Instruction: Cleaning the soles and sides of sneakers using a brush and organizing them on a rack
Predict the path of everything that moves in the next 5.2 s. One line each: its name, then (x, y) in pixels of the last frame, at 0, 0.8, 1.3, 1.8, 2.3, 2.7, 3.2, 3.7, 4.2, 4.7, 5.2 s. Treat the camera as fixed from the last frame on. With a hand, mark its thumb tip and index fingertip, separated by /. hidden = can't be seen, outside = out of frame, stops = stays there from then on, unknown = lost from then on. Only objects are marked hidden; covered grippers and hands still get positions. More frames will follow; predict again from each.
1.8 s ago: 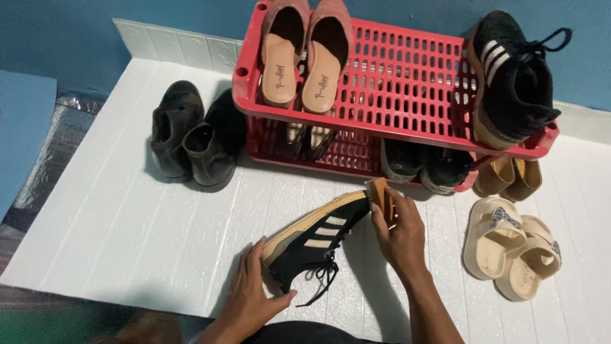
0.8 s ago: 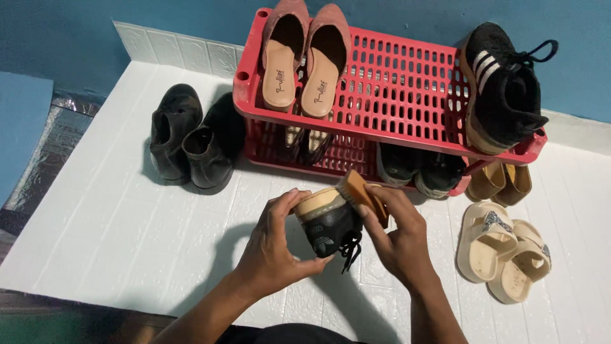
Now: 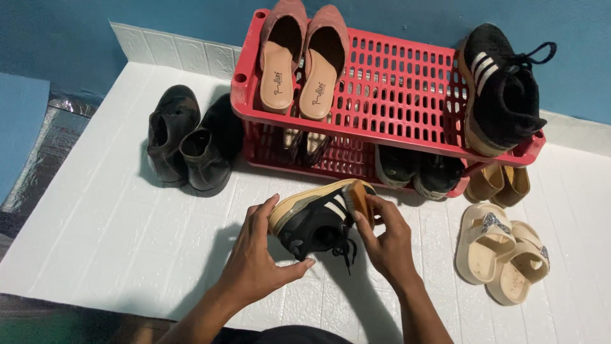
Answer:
black sneaker with white stripes: (318, 220) (317, 224) (337, 251) (440, 89) (456, 80) stops
black sneaker with white stripes: (499, 89) (499, 89) (499, 89) (499, 89) (499, 89) (499, 89) (502, 92) (502, 89) (507, 89) (532, 78) (469, 103)
wooden shoe brush: (360, 203) (407, 231) (416, 240) stops
left hand: (310, 264)/(273, 194) (299, 263)/(282, 225) (325, 313)/(298, 258) (461, 139)/(433, 111) (488, 88)/(423, 95) (490, 130)/(443, 90) (467, 147)/(467, 76) (465, 150)/(470, 73) (470, 151)/(467, 73) (474, 157)/(461, 70) (539, 200)/(489, 113)
right hand: (356, 215)/(367, 196) (383, 242)/(395, 224) (338, 291)/(360, 250) (475, 153)/(491, 116) (461, 137)/(510, 98) (498, 139)/(552, 113) (491, 136)/(549, 119) (495, 134)/(549, 113) (499, 134)/(549, 115) (506, 139)/(572, 121) (448, 209)/(522, 226)

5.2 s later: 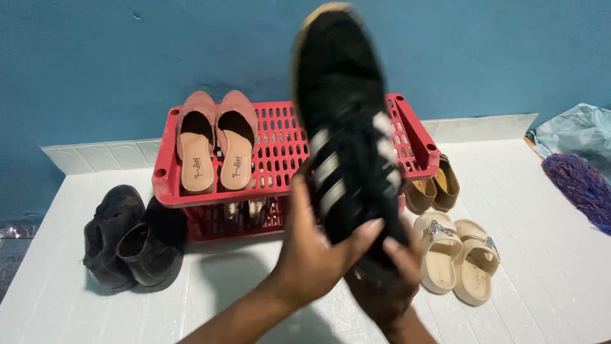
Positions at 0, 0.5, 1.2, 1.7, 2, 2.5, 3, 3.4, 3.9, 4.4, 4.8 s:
black sneaker with white stripes: (347, 143) (268, 303) (276, 304) (276, 305) (277, 303) stops
left hand: (377, 228)/(333, 162) outside/(245, 312) (252, 318)/(247, 290) (275, 292)/(261, 290) (271, 289)/(261, 292) (258, 278)/(263, 284) (246, 279)/(248, 284) (135, 279)/(144, 276) (259, 299)/(263, 288) (258, 305)/(258, 299) (255, 308)/(256, 299)
right hand: (347, 244)/(391, 247) (290, 322)/(292, 294) (297, 292)/(297, 292) (293, 283)/(294, 283) (293, 281)/(294, 280) (294, 280)/(294, 282) (301, 277)/(298, 271) (310, 283)/(308, 280) (275, 304)/(278, 288) (280, 299)/(279, 298) (284, 307)/(281, 299)

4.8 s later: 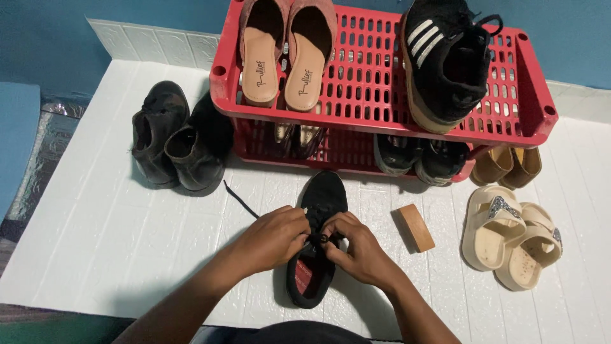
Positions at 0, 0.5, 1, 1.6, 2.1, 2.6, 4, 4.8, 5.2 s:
black sneaker with white stripes: (317, 238) (316, 237) (311, 245) (324, 244) (318, 244) (320, 243) (319, 242) (327, 233) (334, 210)
left hand: (302, 242)/(304, 235) (274, 171)/(272, 162) (313, 179)/(314, 174) (324, 219)/(319, 210) (311, 222)/(309, 230) (332, 229)/(331, 229) (307, 214)/(308, 218) (312, 217)/(310, 218) (328, 184)/(324, 187)
right hand: (330, 248)/(328, 241) (331, 246)/(330, 240) (317, 239)/(314, 227) (358, 199)/(348, 206) (433, 180)/(412, 191) (393, 160)/(365, 161) (456, 211)/(447, 206) (339, 194)/(348, 190) (351, 171)/(358, 169)

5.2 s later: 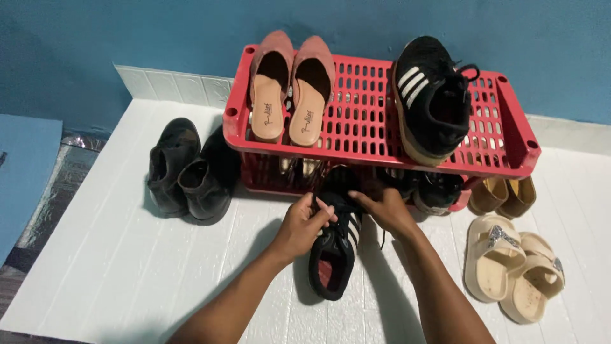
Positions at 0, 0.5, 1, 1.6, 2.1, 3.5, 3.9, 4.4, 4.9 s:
left hand: (331, 208)/(327, 211) (333, 210)/(329, 213) (339, 220)/(335, 223) (336, 226)/(329, 226) (335, 237)/(327, 231) (292, 224)/(297, 230) (278, 226)/(277, 245) (286, 215)/(297, 220) (338, 216)/(341, 216)
right hand: (352, 196)/(359, 194) (387, 206)/(390, 191) (365, 233)/(362, 227) (346, 256)/(343, 253) (353, 235)/(352, 229) (435, 208)/(432, 203) (453, 221)/(452, 218) (408, 230)/(415, 214) (338, 228)/(336, 223)

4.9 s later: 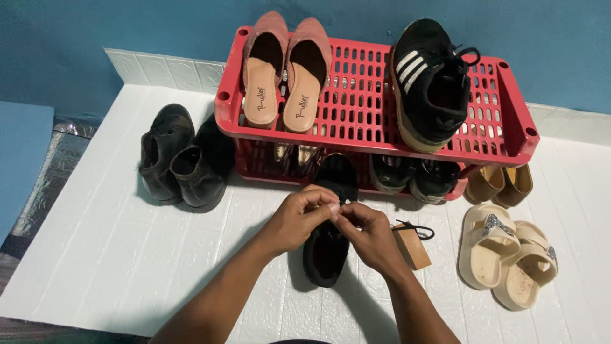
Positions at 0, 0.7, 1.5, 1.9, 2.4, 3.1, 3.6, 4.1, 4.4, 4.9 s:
left hand: (334, 207)/(337, 207) (331, 211)/(329, 207) (336, 213)/(337, 210) (335, 215)/(335, 211) (335, 223)/(333, 216) (332, 213)/(332, 217) (332, 209)/(331, 212) (331, 211)/(329, 214) (333, 212)/(332, 219) (329, 217)/(329, 216)
right hand: (334, 220)/(332, 214) (349, 207)/(342, 203) (374, 239)/(369, 234) (404, 214)/(399, 204) (345, 166)/(340, 157) (332, 232)/(337, 210) (328, 225)/(337, 215) (332, 223)/(339, 214) (333, 224)/(340, 217) (334, 226)/(337, 219)

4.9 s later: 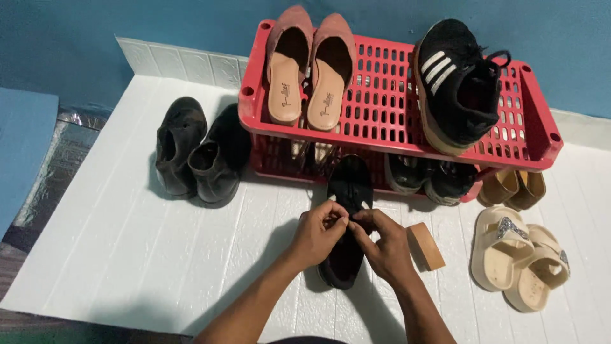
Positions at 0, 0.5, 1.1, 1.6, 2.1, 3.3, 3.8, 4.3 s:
left hand: (346, 217)/(345, 216) (343, 227)/(341, 220) (342, 229)/(341, 220) (341, 231)/(329, 219) (348, 230)/(342, 224) (315, 233)/(305, 243) (323, 214)/(334, 218) (340, 212)/(345, 202)
right hand: (352, 226)/(355, 220) (348, 229)/(348, 214) (353, 228)/(349, 231) (355, 219)/(352, 226) (354, 221)/(352, 227) (360, 222)/(362, 228) (369, 206)/(362, 193) (354, 218)/(349, 202)

